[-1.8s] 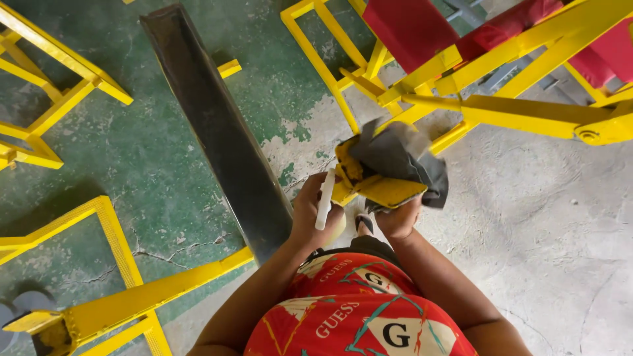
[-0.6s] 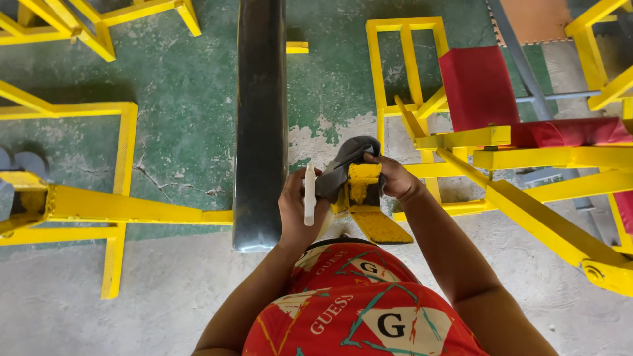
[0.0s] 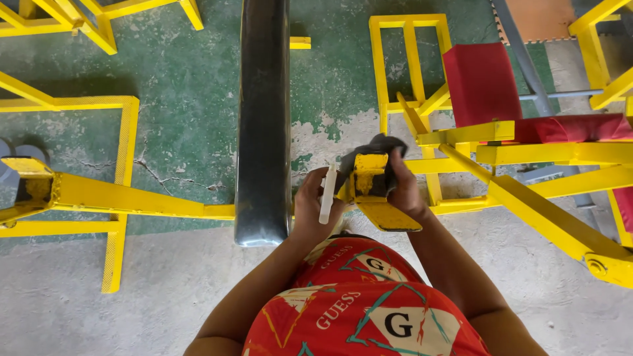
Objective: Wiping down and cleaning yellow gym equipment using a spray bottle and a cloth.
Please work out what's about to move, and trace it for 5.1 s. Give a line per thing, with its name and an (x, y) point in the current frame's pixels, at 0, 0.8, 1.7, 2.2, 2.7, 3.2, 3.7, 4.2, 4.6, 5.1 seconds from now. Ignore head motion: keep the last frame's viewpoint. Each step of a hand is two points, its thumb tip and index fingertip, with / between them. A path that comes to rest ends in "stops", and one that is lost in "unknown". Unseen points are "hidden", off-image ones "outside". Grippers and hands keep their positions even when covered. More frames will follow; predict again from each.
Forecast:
white spray bottle: (327, 197) (332, 197) (333, 198) (331, 202) (331, 204) (329, 211) (326, 217) (319, 214) (318, 199) (327, 189)
grey cleaning cloth: (376, 153) (388, 139) (410, 178) (395, 180) (380, 191) (380, 217) (371, 206) (357, 210) (471, 161) (381, 175)
left hand: (342, 197)/(334, 169) (342, 203)/(342, 171) (345, 203)/(344, 175) (341, 205)/(344, 177) (339, 208)/(342, 178) (334, 215)/(342, 187) (334, 225)/(344, 197) (326, 222)/(335, 192) (328, 204)/(334, 177) (338, 193)/(338, 162)
right hand: (397, 151)/(363, 149) (417, 135)/(384, 125) (406, 205)/(390, 185) (405, 202)/(376, 196) (369, 215)/(370, 202) (372, 222)/(358, 209) (357, 207)/(383, 200) (355, 202)/(365, 206) (455, 183)/(463, 150) (396, 197)/(377, 173)

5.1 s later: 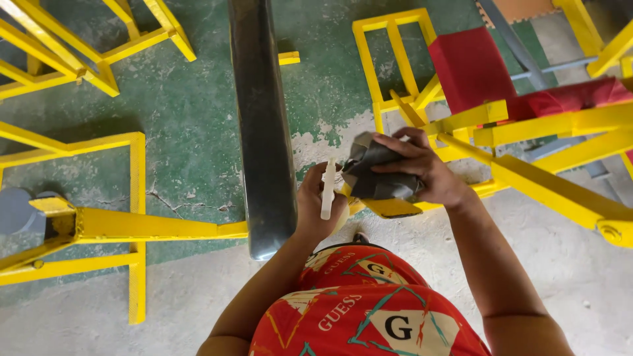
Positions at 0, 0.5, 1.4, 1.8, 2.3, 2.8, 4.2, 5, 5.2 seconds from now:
white spray bottle: (328, 192) (329, 187) (323, 194) (315, 199) (324, 199) (328, 199) (314, 207) (328, 199) (330, 202)
grey cleaning cloth: (378, 170) (388, 160) (352, 151) (343, 175) (346, 169) (395, 165) (386, 175) (344, 175) (344, 181)
left hand: (339, 194)/(335, 165) (340, 192)/(332, 162) (332, 195)/(318, 168) (327, 200)/(312, 173) (332, 202)/(324, 174) (336, 204)/(330, 175) (320, 209)/(320, 184) (333, 203)/(327, 178) (335, 205)/(330, 183)
right hand: (396, 190)/(374, 169) (396, 177)/(381, 152) (379, 132)/(344, 148) (362, 126)/(341, 151) (378, 161)/(361, 166) (406, 172)/(374, 161) (394, 172)/(377, 155) (373, 160)/(353, 164) (375, 168)/(354, 167)

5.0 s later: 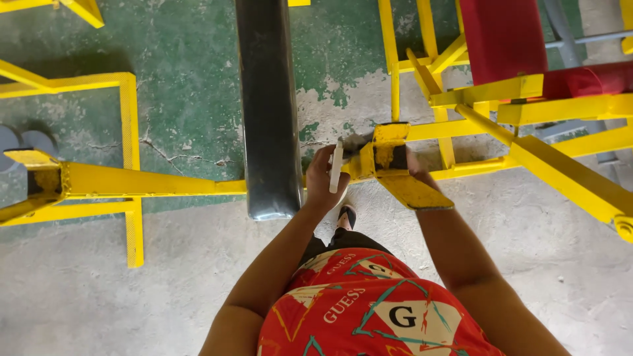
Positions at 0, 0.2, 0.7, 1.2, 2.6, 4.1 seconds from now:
white spray bottle: (336, 169) (338, 172) (342, 172) (345, 175) (344, 160) (323, 156)
grey cleaning cloth: (356, 145) (355, 151) (408, 135) (369, 185) (395, 133) (344, 162)
left hand: (342, 174)/(338, 147) (343, 175)/(340, 151) (351, 172)/(343, 150) (354, 177)/(345, 152) (352, 168)/(349, 137) (326, 153)/(319, 138)
right hand: (390, 132)/(367, 133) (390, 140)/(367, 137) (414, 139)/(386, 133) (396, 144)/(373, 141) (403, 157)/(378, 146) (359, 120)/(350, 142)

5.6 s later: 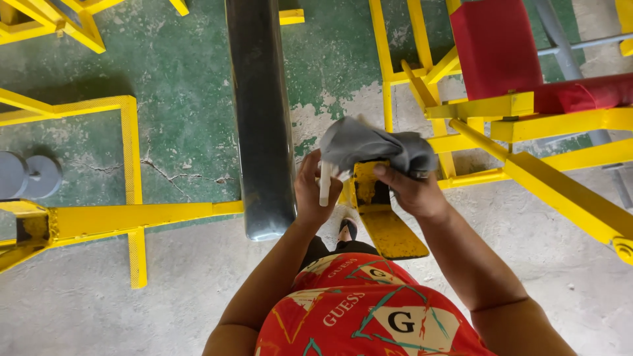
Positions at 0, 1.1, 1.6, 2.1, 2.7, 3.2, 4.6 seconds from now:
white spray bottle: (325, 185) (331, 205) (336, 211) (333, 213) (327, 206) (328, 238) outside
grey cleaning cloth: (376, 146) (364, 188) (371, 185) (364, 178) (385, 257) (418, 256) (167, 294)
left hand: (335, 181)/(326, 151) (356, 195)/(349, 169) (358, 197)/(350, 173) (357, 202)/(346, 175) (340, 199)/(333, 174) (342, 234)/(330, 204) outside/(164, 348)
right hand: (390, 166)/(379, 149) (389, 205)/(363, 176) (397, 218)/(377, 195) (388, 201)/(370, 190) (436, 279)/(402, 259) (408, 264)/(426, 248) (182, 297)/(171, 290)

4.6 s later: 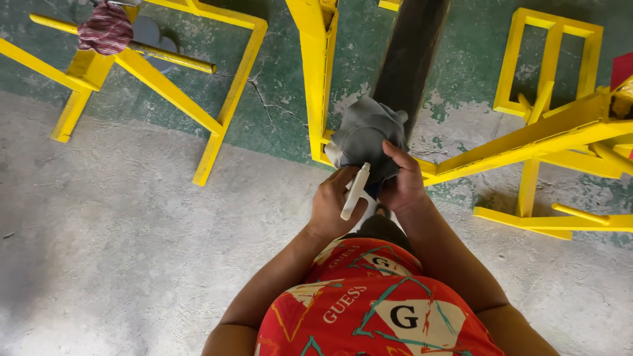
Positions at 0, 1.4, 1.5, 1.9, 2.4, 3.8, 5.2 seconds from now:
white spray bottle: (356, 194) (291, 70) (289, 72) (286, 47) (284, 20) (256, 15) (275, 12)
grey cleaning cloth: (368, 136) (317, 45) (312, 50) (319, 24) (314, 8) (339, 38) (364, 91)
left hand: (364, 198)/(363, 172) (310, 62)/(296, 48) (307, 61)/(295, 46) (298, 49)/(290, 22) (298, 32)/outside (263, 25)/outside (280, 22)/(297, 0)
right hand: (388, 142)/(366, 138) (344, 72)/(336, 56) (332, 76)/(327, 48) (331, 36)/(323, 21) (323, 43)/(307, 18) (327, 63)/(344, 43) (324, 103)/(329, 98)

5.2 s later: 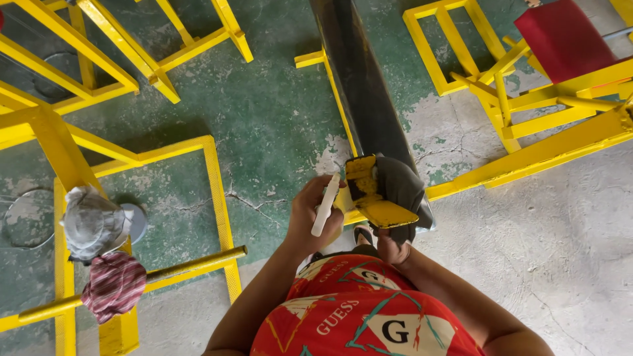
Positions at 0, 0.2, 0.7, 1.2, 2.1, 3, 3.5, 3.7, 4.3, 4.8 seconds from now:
white spray bottle: (325, 206) (327, 203) (327, 193) (321, 193) (306, 219) (319, 223) (327, 211) (325, 209) (323, 206) (329, 209)
grey cleaning cloth: (401, 193) (400, 173) (374, 154) (342, 159) (337, 183) (374, 224) (383, 162) (336, 148) (386, 149) (368, 152)
left hand: (335, 211)/(339, 185) (336, 206)/(339, 178) (340, 198)/(333, 167) (334, 195)/(321, 169) (318, 216)/(298, 196) (330, 218)/(308, 200) (336, 211)/(320, 186) (335, 210)/(320, 185) (333, 207)/(322, 180) (338, 215)/(334, 188)
right hand: (373, 223)/(370, 214) (388, 214)/(378, 196) (373, 206)/(369, 179) (375, 151)/(348, 156) (336, 147)/(333, 168) (378, 213)/(377, 203) (427, 117)/(393, 146) (370, 122)/(362, 132) (399, 169)/(375, 163) (372, 200)/(363, 190)

